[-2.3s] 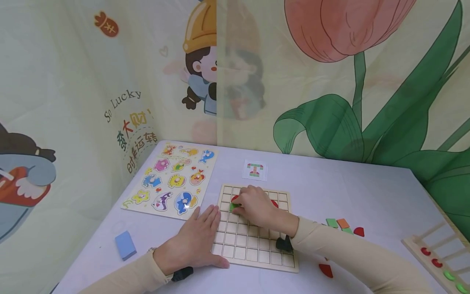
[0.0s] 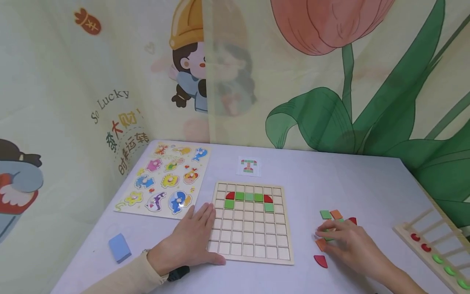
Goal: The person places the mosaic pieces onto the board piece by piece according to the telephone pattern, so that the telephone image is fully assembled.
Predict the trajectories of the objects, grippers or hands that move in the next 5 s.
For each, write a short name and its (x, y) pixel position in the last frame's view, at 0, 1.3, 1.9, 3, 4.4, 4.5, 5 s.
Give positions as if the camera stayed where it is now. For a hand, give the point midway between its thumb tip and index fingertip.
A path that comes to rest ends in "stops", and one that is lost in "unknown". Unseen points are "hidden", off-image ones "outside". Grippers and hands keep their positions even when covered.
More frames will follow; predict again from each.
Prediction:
orange square tile: (322, 244) (301, 220) (260, 209) (249, 206) stops
right hand: (319, 245) (297, 222) (256, 210) (244, 208) (323, 208) (329, 210) (337, 216)

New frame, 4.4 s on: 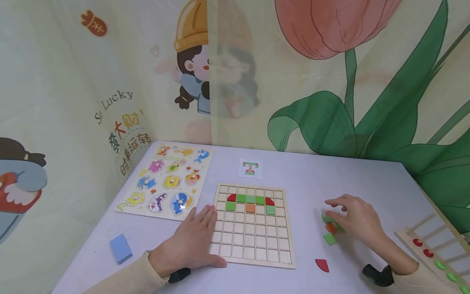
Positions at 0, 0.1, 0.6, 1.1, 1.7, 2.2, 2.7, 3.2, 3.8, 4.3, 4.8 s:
orange square tile: hidden hidden (337, 217) (337, 216) (336, 210) (290, 211) (253, 222) (250, 219) stops
right hand: (324, 211) (331, 213) (339, 220) (337, 220) (334, 213) (290, 213) (251, 225) (248, 220) (247, 219) (256, 218) (295, 219)

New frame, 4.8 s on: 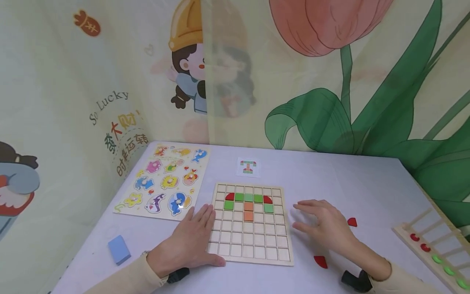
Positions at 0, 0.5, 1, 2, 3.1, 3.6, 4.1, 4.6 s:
orange square tile: (330, 226) (330, 226) (329, 224) (333, 223) (259, 226) (248, 225) stops
right hand: (293, 217) (331, 228) (329, 228) (327, 228) (255, 231) (243, 229) (244, 230) (246, 232)

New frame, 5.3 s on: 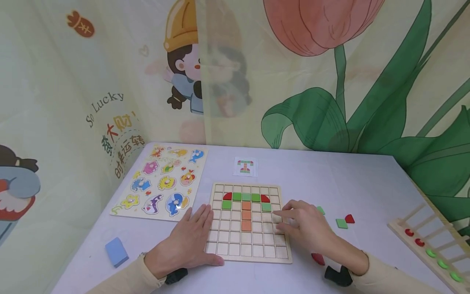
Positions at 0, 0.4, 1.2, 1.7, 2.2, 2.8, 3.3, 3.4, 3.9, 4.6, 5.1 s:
red quarter-circle tile: (350, 219) (350, 219) (349, 218) (350, 218) (348, 215) (272, 230) (238, 225) stops
right hand: (274, 221) (318, 210) (349, 220) (349, 221) (346, 220) (271, 234) (235, 228) (234, 228) (232, 228) (233, 227) (248, 221)

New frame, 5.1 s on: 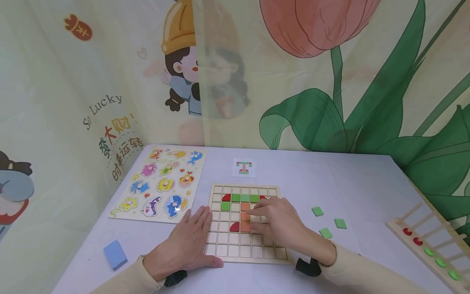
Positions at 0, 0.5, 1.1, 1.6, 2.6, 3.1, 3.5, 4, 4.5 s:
red quarter-circle tile: (317, 258) (317, 258) (317, 258) (315, 255) (312, 249) (308, 246) (307, 243) (276, 234) (257, 227)
right hand: (247, 222) (283, 226) (315, 251) (311, 261) (310, 256) (304, 252) (303, 246) (271, 237) (252, 230)

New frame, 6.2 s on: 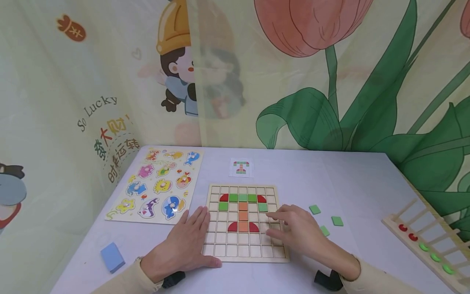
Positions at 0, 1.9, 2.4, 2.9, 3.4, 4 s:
green square tile: (325, 231) (313, 232) (266, 239) (234, 237) stops
right hand: (265, 225) (311, 235) (264, 241) (231, 239) (229, 240) (233, 240)

